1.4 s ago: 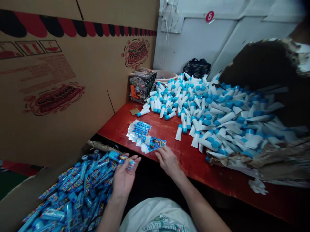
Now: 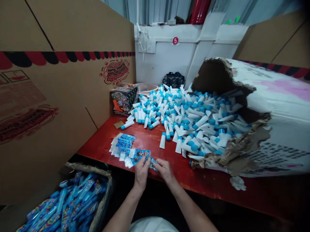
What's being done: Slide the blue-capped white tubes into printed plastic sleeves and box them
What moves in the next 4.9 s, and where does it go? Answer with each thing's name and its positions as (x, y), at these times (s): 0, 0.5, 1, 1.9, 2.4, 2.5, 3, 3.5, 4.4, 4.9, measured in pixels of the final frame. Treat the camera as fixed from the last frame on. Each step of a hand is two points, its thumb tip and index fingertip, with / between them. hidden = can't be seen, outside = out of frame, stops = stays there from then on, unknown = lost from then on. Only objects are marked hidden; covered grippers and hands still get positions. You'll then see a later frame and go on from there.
blue printed plastic sleeve: (149, 161) (137, 152) (138, 153) (138, 162) (135, 162) (135, 163) (137, 165) (138, 164) (139, 173) (121, 173)
white tube with blue cap: (163, 140) (160, 137) (157, 150) (156, 156) (150, 165) (151, 166) (152, 168) (146, 167) (141, 173) (123, 172)
left hand: (151, 158)/(151, 158) (135, 145)/(136, 152) (137, 147)/(139, 152) (139, 158)/(139, 161) (135, 158)/(137, 162) (135, 158)/(137, 161) (132, 160)/(134, 157) (144, 164)/(150, 164) (135, 162)/(138, 162) (125, 171)/(124, 164)
right hand: (153, 163)/(156, 170) (160, 140)/(158, 135) (159, 154)/(158, 150) (155, 157)/(155, 154) (152, 171)/(149, 158) (155, 171)/(151, 158) (156, 172)/(152, 162) (152, 172)/(147, 161) (146, 182)/(148, 187) (132, 178)/(135, 186)

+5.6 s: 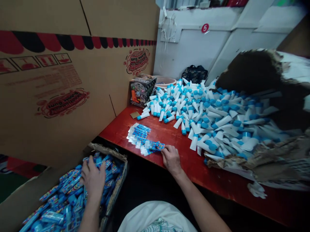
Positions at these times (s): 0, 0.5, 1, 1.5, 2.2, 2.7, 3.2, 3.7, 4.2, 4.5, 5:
blue printed plastic sleeve: (156, 146) (169, 154) (163, 141) (155, 129) (151, 128) (136, 130) (148, 131) (161, 139) (165, 142) (163, 142) (160, 140)
white tube with blue cap: (143, 115) (143, 115) (143, 115) (143, 115) (143, 115) (143, 117) (161, 136) (172, 145) (172, 151) (168, 148) (169, 150)
blue printed plastic sleeve: hidden hidden hidden (164, 129) (159, 131) (156, 132) stops
left hand: (107, 160)/(96, 155) (166, 150)/(165, 149) (162, 137)/(162, 137) (155, 129)/(152, 125) (154, 127)/(154, 129) (131, 126)/(135, 130) (146, 129)/(148, 132) (158, 133)/(158, 134) (160, 138)/(165, 138) (169, 144)/(172, 146) (165, 144)/(171, 144)
right hand: (163, 151)/(161, 151) (172, 157)/(172, 150) (165, 142)/(165, 146) (166, 128)/(167, 132) (156, 128)/(158, 135) (143, 117)/(142, 116) (162, 136)/(159, 129) (174, 149)/(172, 139) (175, 154)/(171, 143) (172, 152)/(168, 142) (173, 155)/(171, 158)

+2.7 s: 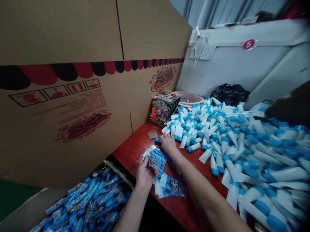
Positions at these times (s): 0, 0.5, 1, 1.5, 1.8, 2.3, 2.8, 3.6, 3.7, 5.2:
blue printed plastic sleeve: (154, 164) (170, 171) (190, 194) (198, 205) (193, 204) (188, 196) (181, 196) (188, 206) (188, 211) hidden
white tube with blue cap: (162, 139) (186, 179) (203, 201) (204, 213) (197, 204) (197, 208) (191, 208) (190, 211) (187, 211) hidden
left hand: (148, 154)/(152, 160) (166, 163)/(168, 167) (184, 180)/(182, 176) (188, 189)/(193, 188) (201, 204)/(204, 205) (194, 200)/(202, 201) (186, 194)/(195, 198) (185, 197)/(190, 195) (181, 193)/(186, 195) unknown
right hand: (162, 141)/(160, 138) (189, 184)/(184, 169) (209, 213)/(204, 192) (210, 226)/(204, 202) (206, 219)/(198, 197) (206, 223)/(200, 222) (198, 219)/(194, 223) (194, 222)/(190, 223) (197, 230)/(192, 229) outside

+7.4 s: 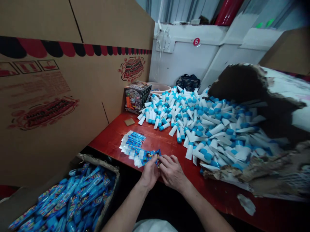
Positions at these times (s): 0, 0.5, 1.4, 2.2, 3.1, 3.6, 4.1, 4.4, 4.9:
blue printed plastic sleeve: (155, 159) (158, 161) (141, 143) (145, 153) (146, 153) (138, 154) (142, 156) (135, 158) (136, 162)
white tube with blue cap: (164, 126) (164, 126) (164, 126) (159, 158) (158, 162) (150, 161) (147, 160) (140, 161) (135, 162)
left hand: (158, 156)/(160, 156) (159, 159)/(159, 157) (141, 136)/(141, 143) (143, 145)/(143, 145) (153, 157)/(160, 157) (142, 152)/(147, 152) (146, 157)/(150, 155) (140, 157)/(143, 156) (142, 165)/(147, 163)
right hand: (160, 171)/(158, 167) (163, 166)/(163, 165) (164, 128)/(162, 126) (159, 160)/(156, 150) (160, 166)/(160, 169) (154, 163)/(153, 166) (146, 162)/(147, 165) (147, 165)/(148, 172) (142, 170)/(142, 177)

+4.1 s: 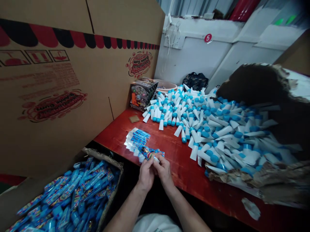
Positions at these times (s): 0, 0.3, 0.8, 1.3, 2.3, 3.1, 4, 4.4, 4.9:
crumpled white tissue: (251, 208) (251, 208) (251, 208) (251, 208) (257, 207) (238, 204) (216, 204) (236, 196) (221, 190)
blue printed plastic sleeve: (148, 154) (141, 155) (142, 160) (100, 172) hidden hidden hidden hidden hidden
white tube with blue cap: (154, 158) (147, 160) (141, 162) (97, 172) hidden hidden hidden hidden hidden
left hand: (152, 155)/(157, 153) (146, 154)/(149, 154) (149, 163)/(154, 162) (108, 169)/(110, 170) (232, 212)/(233, 208) (245, 208)/(237, 208) (218, 198)/(220, 199) (179, 176)/(182, 174) (157, 171)/(159, 176)
right hand: (152, 160)/(152, 163) (153, 163)/(154, 170) (148, 167)/(148, 175) (156, 153)/(157, 153) (250, 209)/(248, 202) (239, 206)/(233, 200) (220, 202)/(216, 203) (229, 199)/(232, 193) (161, 158)/(164, 159)

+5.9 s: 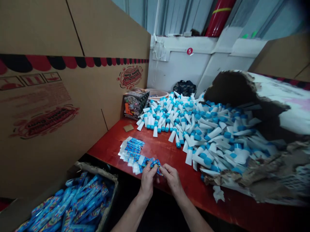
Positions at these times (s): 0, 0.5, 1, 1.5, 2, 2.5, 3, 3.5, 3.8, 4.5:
blue printed plastic sleeve: (156, 166) (140, 150) (138, 148) (151, 155) (154, 159) (151, 154) (151, 157) (145, 167) (115, 174) hidden
white tube with blue cap: (155, 130) (155, 128) (161, 143) (166, 166) (169, 170) (160, 165) (155, 162) (146, 167) (116, 175) hidden
left hand: (158, 164)/(158, 165) (138, 146)/(139, 150) (136, 144)/(137, 147) (149, 151)/(150, 151) (152, 155)/(153, 157) (154, 155)/(160, 157) (156, 161)/(161, 161) (142, 161)/(146, 161) (114, 171)/(117, 167) (153, 165)/(153, 162)
right hand: (160, 167)/(162, 175) (153, 132)/(154, 130) (160, 141)/(160, 140) (172, 173)/(168, 164) (176, 180)/(169, 170) (163, 172)/(162, 164) (158, 167)/(158, 173) (148, 180)/(153, 189) (148, 174)/(149, 177) (161, 165)/(160, 167)

